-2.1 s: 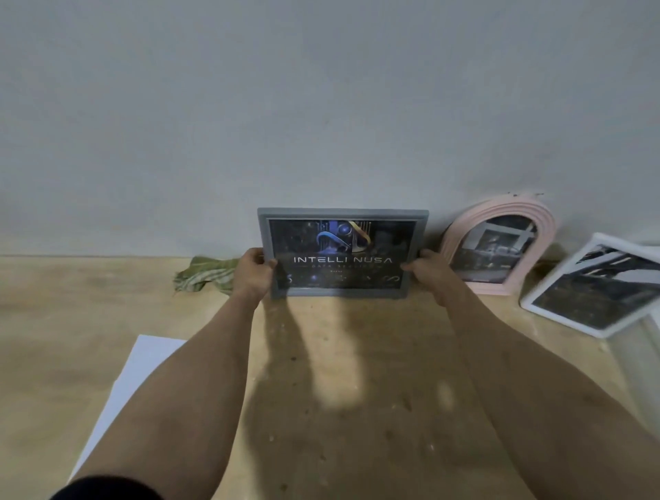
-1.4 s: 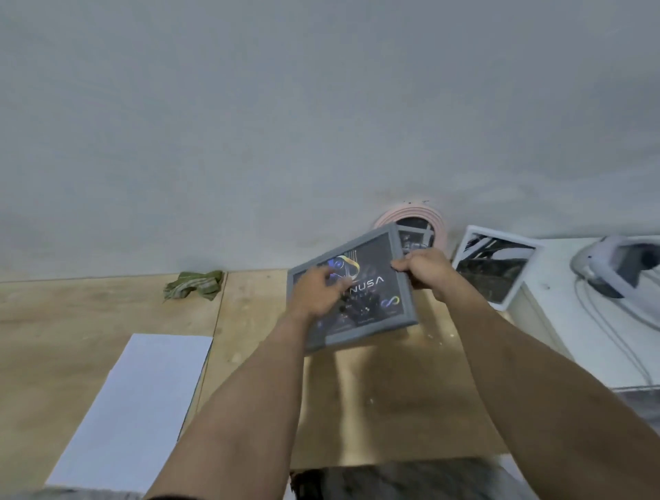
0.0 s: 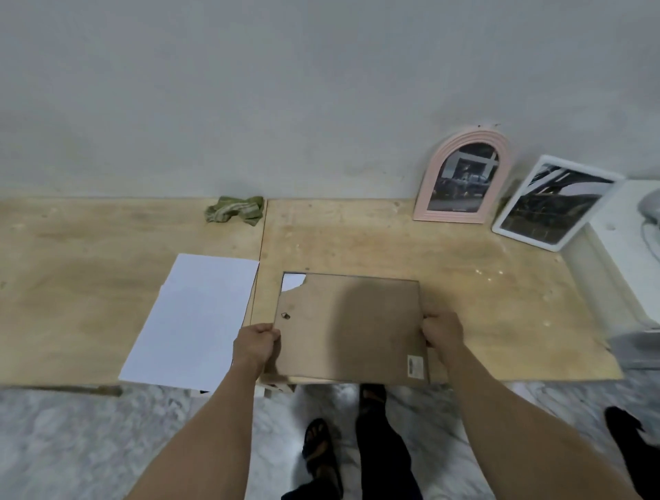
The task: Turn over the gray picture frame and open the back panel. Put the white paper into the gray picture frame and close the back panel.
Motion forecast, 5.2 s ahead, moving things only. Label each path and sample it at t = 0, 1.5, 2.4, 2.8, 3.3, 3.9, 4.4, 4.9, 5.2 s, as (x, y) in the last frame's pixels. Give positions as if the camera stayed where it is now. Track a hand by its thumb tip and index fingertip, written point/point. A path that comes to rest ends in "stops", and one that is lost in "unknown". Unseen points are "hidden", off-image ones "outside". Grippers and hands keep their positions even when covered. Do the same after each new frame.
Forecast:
brown back panel: (350, 329) (354, 334) (361, 326) (360, 321) (448, 294) (523, 324) (510, 328) stops
left hand: (276, 330)/(274, 327) (295, 279)/(291, 298) (303, 268)/(295, 288) (306, 263)/(303, 290) (370, 293)/(375, 287) (462, 326)/(457, 328) (389, 306)/(395, 306) (304, 323)/(288, 320) (305, 318)/(301, 324)
right hand: (425, 326)/(416, 321) (387, 335)/(416, 308) (415, 309)/(418, 310) (423, 302)/(427, 301) (522, 287)/(524, 286) (588, 315)/(582, 314) (487, 306)/(487, 303) (408, 327)/(412, 327) (402, 325)/(408, 329)

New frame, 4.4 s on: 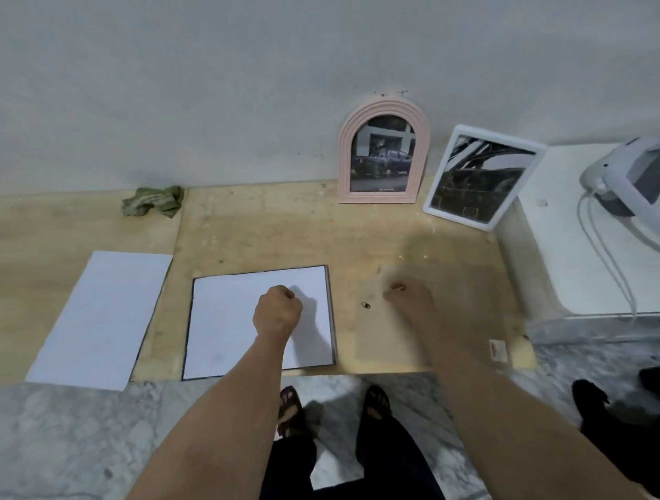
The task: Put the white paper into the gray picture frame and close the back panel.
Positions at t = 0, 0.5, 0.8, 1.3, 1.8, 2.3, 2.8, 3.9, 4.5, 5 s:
paper with dark print and white back: (260, 321) (260, 321) (255, 322) (256, 320) (207, 294) (55, 299) (11, 303) (12, 309) stops
white paper with blue logo: (105, 318) (105, 318) (105, 318) (105, 318) (105, 318) (105, 318) (105, 318) (105, 318) (103, 297) (243, 305)
left hand: (287, 301)/(294, 300) (203, 320)/(192, 316) (203, 315)/(196, 322) (198, 316)/(193, 309) (132, 325)/(125, 322) outside outside (40, 373)/(40, 375) (23, 348)/(18, 349) (170, 305)/(155, 296)
right hand: (387, 297)/(388, 295) (308, 321)/(311, 321) (303, 320)/(307, 323) (303, 309)/(313, 307) (267, 268)/(274, 266) (95, 241)/(95, 240) (32, 241)/(37, 242) (104, 267)/(123, 245) (140, 241)/(138, 237) (305, 281)/(305, 283)

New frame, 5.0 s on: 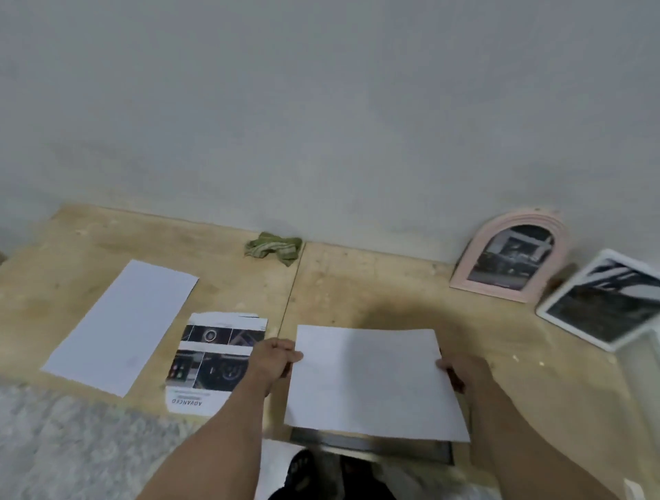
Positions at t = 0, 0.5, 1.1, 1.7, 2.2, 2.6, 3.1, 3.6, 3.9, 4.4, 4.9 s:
gray picture frame: (371, 423) (371, 423) (371, 423) (371, 423) (371, 423) (371, 423) (371, 423) (371, 423) (371, 423) (374, 388) (366, 365)
brown back panel: (557, 423) (557, 423) (557, 423) (557, 423) (572, 438) (568, 435) (413, 375) (378, 399) (376, 395) (381, 390) (373, 371)
white paper with blue logo: (373, 380) (378, 406) (374, 390) (376, 398) (376, 398) (376, 398) (376, 398) hidden hidden hidden hidden
left hand: (300, 364)/(292, 352) (314, 370)/(311, 362) (310, 356)/(313, 350) (368, 326)/(369, 346) (492, 403)/(480, 402) (482, 390)/(474, 399) (331, 365)/(337, 363) (302, 394)/(306, 389) (307, 388)/(307, 382) (309, 386)/(310, 380) (297, 362)/(303, 363)
right hand: (436, 370)/(440, 372) (450, 401)/(457, 404) (447, 378)/(455, 380) (481, 380)/(475, 380) (621, 469)/(637, 473) (639, 470)/(634, 484) (488, 388)/(487, 381) (451, 418)/(450, 412) (454, 415)/(445, 410) (440, 397)/(438, 398) (427, 387)/(428, 371)

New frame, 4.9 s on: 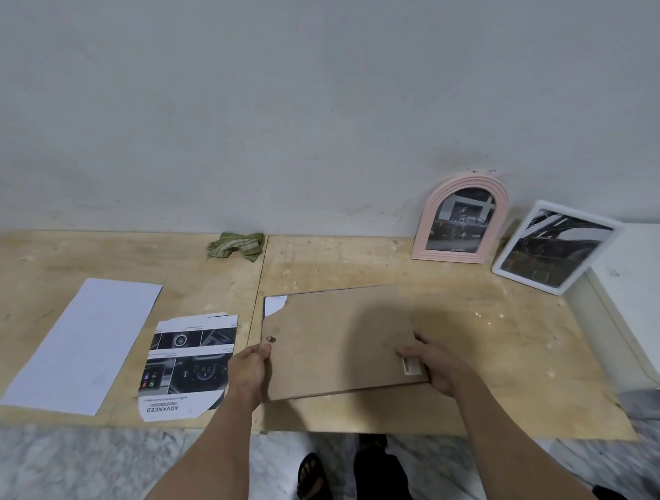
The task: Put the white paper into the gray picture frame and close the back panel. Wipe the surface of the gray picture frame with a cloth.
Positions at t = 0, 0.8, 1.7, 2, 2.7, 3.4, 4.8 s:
gray picture frame: (340, 343) (349, 341) (356, 319) (345, 270) (234, 284) (232, 300) (251, 337)
brown back panel: (340, 342) (349, 339) (356, 320) (346, 272) hidden hidden hidden
white paper with blue logo: hidden hidden hidden hidden (235, 283) (232, 301) (251, 337)
green cloth: (236, 245) (236, 245) (236, 245) (236, 245) (236, 245) (236, 245) (288, 277)
left hand: (268, 348)/(273, 347) (289, 360)/(277, 339) (286, 335)/(291, 341) (295, 292)/(285, 291) (154, 276)/(169, 286) (156, 311)/(163, 305) (186, 334)/(187, 329)
right hand: (394, 350)/(395, 336) (385, 370)/(402, 351) (430, 294)/(432, 323) (406, 253)/(422, 279) (268, 245)/(288, 232) (289, 250)/(287, 272) (304, 275)/(288, 267)

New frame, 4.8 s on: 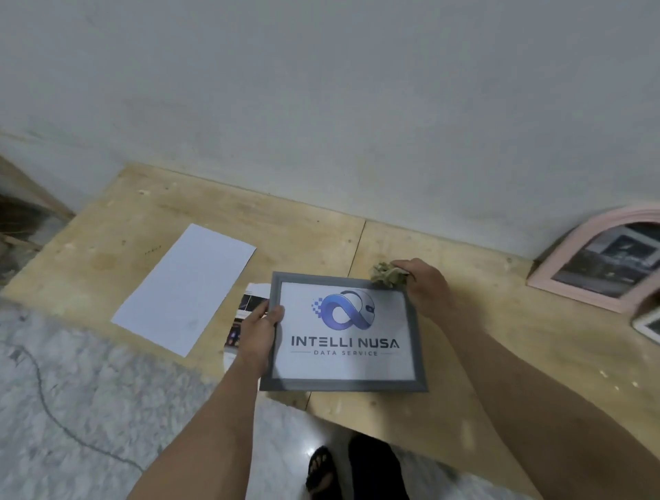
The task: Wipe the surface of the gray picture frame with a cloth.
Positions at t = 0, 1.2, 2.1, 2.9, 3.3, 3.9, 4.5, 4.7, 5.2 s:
gray picture frame: (343, 330) (348, 361) (369, 364) (393, 343) (396, 273) (382, 252) (420, 241) (378, 257) (330, 259)
white paper with blue logo: (343, 330) (348, 361) (369, 364) (393, 343) (396, 273) (382, 252) (420, 241) (378, 257) (330, 259)
green cloth: (390, 274) (368, 323) (387, 410) (391, 366) (362, 302) (309, 294) (309, 216) (288, 290) (417, 319)
left hand: (283, 310)/(282, 303) (290, 334)/(291, 328) (310, 339)/(314, 338) (336, 317)/(337, 312) (323, 252)/(326, 241) (285, 228)/(288, 218) (268, 197)/(296, 217) (260, 215)/(282, 224) (227, 216)/(242, 222)
right hand: (412, 279)/(394, 265) (386, 340)/(367, 323) (399, 422)/(375, 405) (414, 370)/(386, 350) (384, 318)/(350, 300) (337, 322)/(294, 307) (295, 263)/(257, 238) (276, 324)/(249, 316) (434, 333)/(405, 332)

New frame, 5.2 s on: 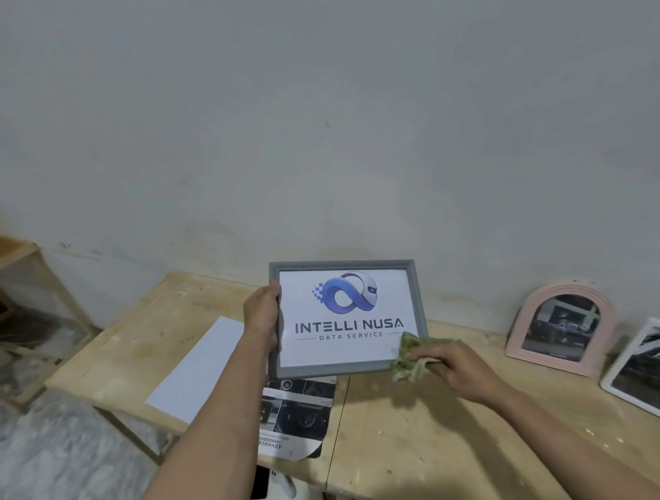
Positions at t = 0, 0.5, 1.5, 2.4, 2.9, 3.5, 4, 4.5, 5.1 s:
gray picture frame: (346, 318) (350, 313) (377, 311) (378, 294) (348, 292) (336, 299) (383, 290) (373, 292) (357, 277)
white paper with blue logo: (346, 318) (350, 313) (377, 311) (378, 294) (348, 292) (336, 299) (383, 290) (373, 292) (357, 277)
green cloth: (411, 357) (400, 305) (347, 275) (293, 243) (412, 253) (413, 346) (314, 293) (329, 237) (345, 234)
left hand: (280, 290)/(288, 294) (281, 282)/(289, 289) (305, 278)/(312, 285) (291, 252)/(308, 259) (260, 244)/(268, 273) (254, 254)/(269, 275) (296, 239)/(313, 255) (283, 244)/(300, 259) (261, 236)/(275, 248)
right hand: (425, 366)/(403, 360) (416, 315)/(397, 310) (361, 288)/(351, 253) (312, 249)/(287, 225) (425, 255)/(409, 225) (414, 330)/(387, 318) (335, 299)/(299, 273) (357, 242)/(326, 217) (376, 237)/(343, 217)

